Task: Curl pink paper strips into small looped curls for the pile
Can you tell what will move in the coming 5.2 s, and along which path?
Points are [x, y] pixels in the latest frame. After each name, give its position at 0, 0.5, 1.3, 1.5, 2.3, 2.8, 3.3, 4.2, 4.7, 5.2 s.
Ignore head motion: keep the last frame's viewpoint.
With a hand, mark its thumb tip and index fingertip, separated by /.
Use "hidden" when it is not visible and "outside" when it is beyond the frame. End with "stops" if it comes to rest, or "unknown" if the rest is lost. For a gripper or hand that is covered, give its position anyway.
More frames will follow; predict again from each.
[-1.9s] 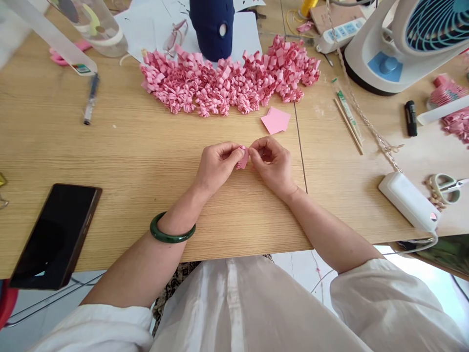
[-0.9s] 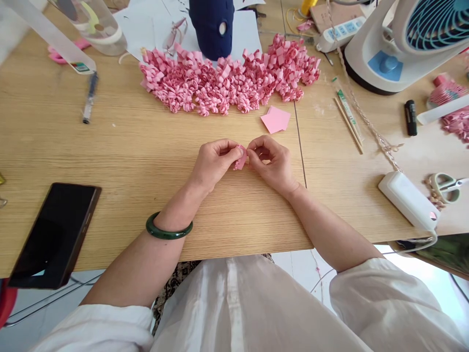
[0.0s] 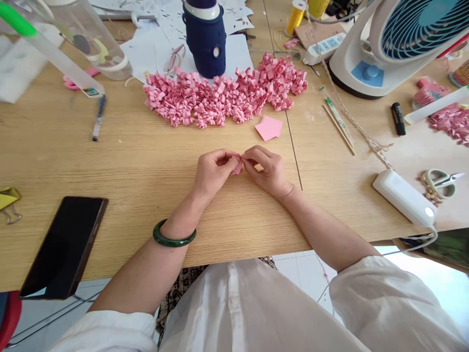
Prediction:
left hand: [242, 156]/[240, 164] [241, 152]/[236, 155] [246, 152]/[240, 160] [246, 153]/[238, 161] [243, 156]/[241, 164] [241, 155]/[239, 164] [243, 155]/[237, 166] [244, 151]/[239, 166] [245, 156]/[242, 159] [245, 156]/[241, 160]
right hand: [244, 158]/[241, 165] [247, 159]/[232, 155] [242, 154]/[245, 159] [241, 155]/[244, 158] [244, 156]/[247, 160] [243, 156]/[243, 162] [242, 158]/[240, 163] [241, 155]/[240, 157] [243, 155]/[245, 161] [241, 156]/[247, 161]

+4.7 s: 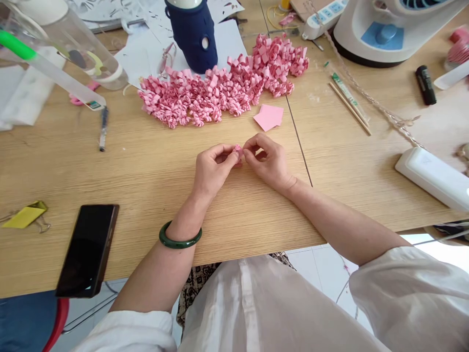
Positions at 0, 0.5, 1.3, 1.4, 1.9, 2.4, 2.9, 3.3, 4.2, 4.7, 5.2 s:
right hand: [242, 149]/[245, 155] [240, 150]/[248, 155] [239, 153]/[243, 162] [239, 153]/[241, 161] [247, 151]/[232, 151] [242, 150]/[243, 156] [241, 149]/[247, 155] [240, 150]/[243, 154] [240, 148]/[247, 154] [241, 150]/[245, 158] [242, 151]/[232, 152]

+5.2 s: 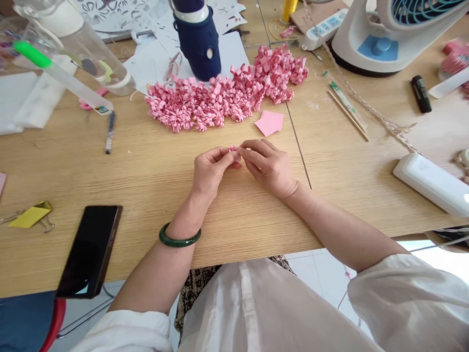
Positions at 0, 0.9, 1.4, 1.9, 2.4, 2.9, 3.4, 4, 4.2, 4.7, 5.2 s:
left hand: [242, 148]/[238, 155] [249, 152]/[243, 149] [250, 152]/[244, 157] [246, 150]/[241, 159] [248, 151]/[240, 157] [246, 153]/[238, 157] [241, 146]/[236, 155] [246, 147]/[242, 155] [246, 148]/[243, 156] [243, 157]/[239, 143] [244, 154]/[242, 144]
right hand: [244, 155]/[234, 156] [240, 151]/[247, 157] [239, 152]/[247, 158] [242, 153]/[250, 164] [244, 154]/[246, 164] [244, 157]/[240, 163] [243, 155]/[236, 157] [238, 150]/[244, 157] stops

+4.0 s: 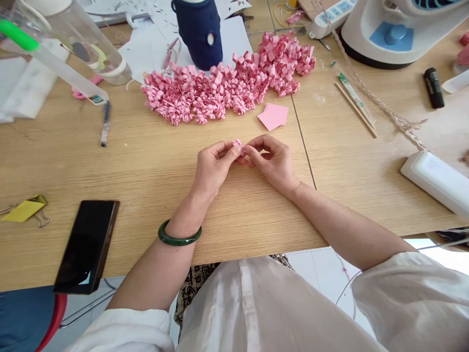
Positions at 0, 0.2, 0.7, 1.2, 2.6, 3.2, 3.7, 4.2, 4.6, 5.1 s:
left hand: [248, 141]/[244, 150] [249, 143]/[245, 151] [245, 152]/[241, 138] [246, 149]/[244, 139] [244, 152]/[243, 140] [248, 152]/[239, 134] [245, 149]/[235, 129] [243, 151]/[235, 131] [248, 156]/[238, 129] [240, 154]/[241, 126]
right hand: [240, 144]/[246, 152] [238, 146]/[247, 153] [237, 147]/[248, 153] [243, 151]/[248, 155] [242, 151]/[250, 157] [246, 151]/[245, 160] [248, 150]/[241, 154] [242, 150]/[241, 155] stops

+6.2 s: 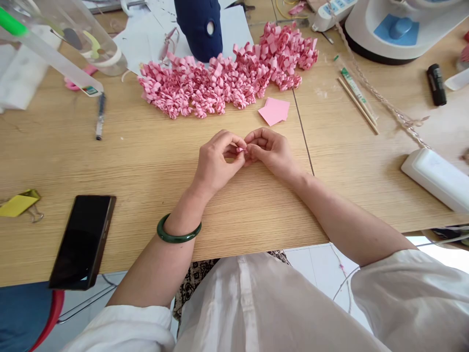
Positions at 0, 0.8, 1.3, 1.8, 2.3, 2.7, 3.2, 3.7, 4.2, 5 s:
small folded pink paper flower: [243, 150] [243, 146] [240, 148] [239, 146] [242, 147] [242, 146] [242, 144] [237, 146] [245, 133] [243, 135]
left hand: [243, 153]/[243, 150] [244, 149]/[241, 139] [245, 152]/[245, 137] [244, 148]/[244, 141] [243, 148]/[244, 144] [240, 149]/[244, 148] [243, 146]/[244, 136] [244, 148]/[238, 121] [253, 142]/[246, 133] [245, 138]/[243, 142]
right hand: [237, 145]/[246, 142] [237, 138]/[248, 147] [234, 144]/[246, 150] [234, 144]/[245, 151] [235, 146]/[245, 151] [238, 147]/[245, 149] [242, 143]/[249, 146] [238, 146]/[246, 148] [249, 134]/[248, 138] [261, 143]/[240, 141]

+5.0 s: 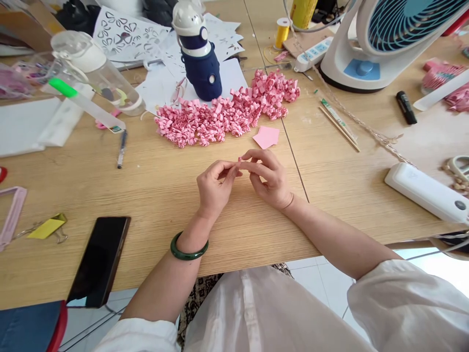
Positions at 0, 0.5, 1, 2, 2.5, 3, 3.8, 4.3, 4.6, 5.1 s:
small folded pink paper flower: [240, 161] [238, 162] [239, 165] [242, 168] [241, 170] [240, 164] [243, 165] [236, 149] [206, 110] hidden
left hand: [241, 163]/[240, 166] [241, 163]/[238, 164] [244, 164]/[240, 164] [247, 166]/[243, 165] [249, 169]/[245, 171] [244, 164]/[241, 164] [244, 165]/[242, 169] [225, 157]/[230, 162] [218, 156]/[224, 163] [217, 156]/[222, 162]
right hand: [254, 167]/[237, 167] [253, 167]/[234, 169] [246, 168]/[237, 165] [253, 163]/[242, 164] [243, 166]/[239, 167] [246, 163]/[241, 152] [247, 164]/[238, 156] [233, 152]/[233, 149] [209, 115]/[201, 113] [207, 110]/[202, 106]

